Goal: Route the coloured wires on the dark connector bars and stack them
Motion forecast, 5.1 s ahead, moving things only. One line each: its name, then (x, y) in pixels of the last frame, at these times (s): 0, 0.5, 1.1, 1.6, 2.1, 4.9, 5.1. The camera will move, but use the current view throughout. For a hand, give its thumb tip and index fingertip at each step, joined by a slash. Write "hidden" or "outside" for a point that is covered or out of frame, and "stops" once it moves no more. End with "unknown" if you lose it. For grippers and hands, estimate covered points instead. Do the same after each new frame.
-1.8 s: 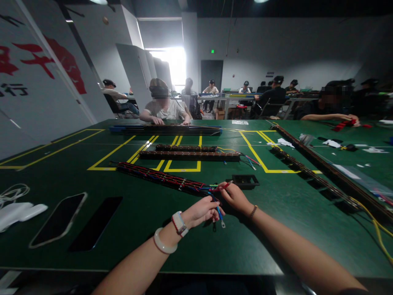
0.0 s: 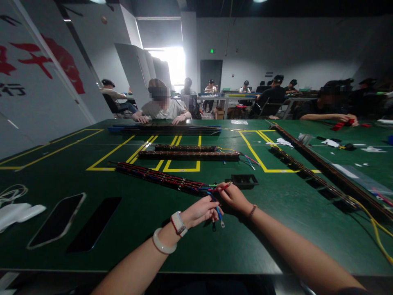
right hand: (219, 189)/(216, 192) (219, 190)/(216, 192) (219, 190)/(216, 192) (219, 190)/(216, 192) (219, 190)/(216, 192) (194, 186)/(196, 186) (196, 186)/(201, 184)

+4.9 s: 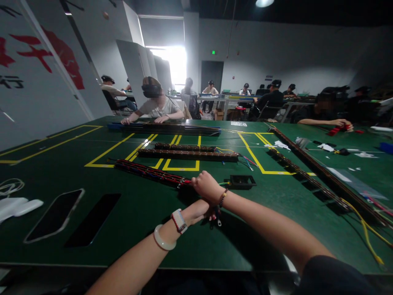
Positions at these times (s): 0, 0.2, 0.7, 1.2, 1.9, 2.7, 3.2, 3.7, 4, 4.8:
left hand: (219, 204)/(220, 206) (219, 204)/(220, 205) (218, 199)/(217, 207) (216, 197)/(212, 205) (211, 195)/(205, 201) (218, 199)/(221, 191) (222, 202)/(221, 197) (216, 194)/(217, 190) (209, 192)/(208, 203) (222, 196)/(219, 205)
right hand: (194, 185)/(196, 185) (195, 185)/(201, 183) (220, 185)/(219, 184) (220, 185)/(220, 185) (221, 185)/(219, 185) (222, 194)/(214, 187) (219, 194)/(212, 182) (221, 190)/(217, 177) (222, 185)/(222, 182) (221, 202)/(224, 198)

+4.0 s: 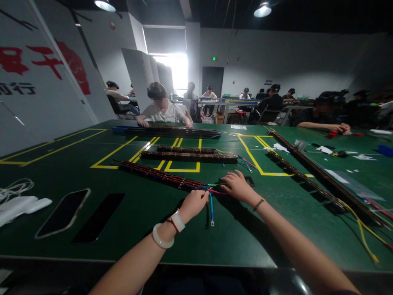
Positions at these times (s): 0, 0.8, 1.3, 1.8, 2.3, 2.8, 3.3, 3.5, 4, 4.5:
left hand: (209, 191)/(208, 202) (222, 196)/(219, 204) (221, 202)/(219, 210) (219, 204)/(217, 210) (216, 201)/(218, 206) (218, 201)/(217, 204) (217, 198)/(215, 203) (218, 198)/(214, 204) (209, 202)/(204, 206) (208, 193)/(204, 196)
right hand: (222, 186)/(222, 182) (221, 202)/(224, 198) (222, 184)/(226, 185) (216, 181)/(220, 180) (221, 207)/(215, 200) (196, 174)/(201, 179) (217, 186)/(214, 180) (218, 188)/(214, 185) stops

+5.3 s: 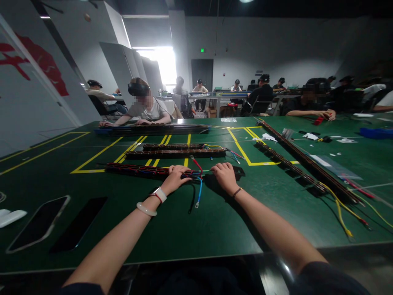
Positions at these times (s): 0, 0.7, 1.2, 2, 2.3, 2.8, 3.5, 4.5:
dark connector bar with red and blue wires: (154, 172) (171, 159) stops
dark connector bar with yellow wires: (286, 165) (286, 165) (288, 164) (284, 166) (281, 157) (211, 163) (189, 188) (174, 183)
small black plastic housing: (237, 172) (236, 160) stops
left hand: (192, 178)/(191, 172) (209, 162)/(207, 158) (194, 167)/(194, 161) (183, 181)/(186, 181) (182, 181)/(186, 181) (178, 181)/(177, 171) (196, 193)/(198, 184) (177, 183)/(175, 178)
right hand: (214, 171)/(212, 171) (233, 162)/(231, 158) (279, 164)/(284, 157) (281, 166)/(291, 169) (281, 159)/(287, 159) (222, 170)/(226, 166) (201, 193)/(201, 187) (213, 186)/(212, 181)

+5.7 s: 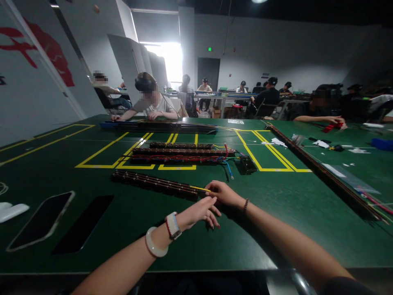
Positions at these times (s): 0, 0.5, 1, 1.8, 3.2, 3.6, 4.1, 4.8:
left hand: (216, 197)/(220, 206) (213, 198)/(213, 203) (212, 197)/(212, 203) (204, 201)/(199, 205) (207, 193)/(216, 203) (205, 191)/(212, 199) (205, 192)/(210, 201) (209, 196)/(208, 201)
right hand: (206, 193)/(205, 192) (205, 184)/(201, 185) (206, 184)/(198, 179) (210, 189)/(204, 186) (209, 192)/(206, 189) (205, 197)/(206, 195) (206, 195)/(201, 195) (208, 189)/(203, 186)

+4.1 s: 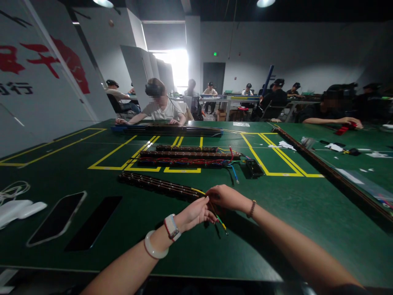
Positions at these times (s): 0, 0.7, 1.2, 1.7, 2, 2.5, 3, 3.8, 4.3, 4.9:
left hand: (210, 196)/(215, 204) (214, 199)/(213, 205) stops
right hand: (211, 198)/(206, 198) (213, 192)/(208, 189) (213, 192)/(207, 187) (213, 193)/(207, 187) (213, 193)/(207, 188) (212, 193)/(207, 189) (212, 194)/(208, 190) (211, 195)/(207, 191) (212, 194)/(207, 189) (213, 188)/(214, 184)

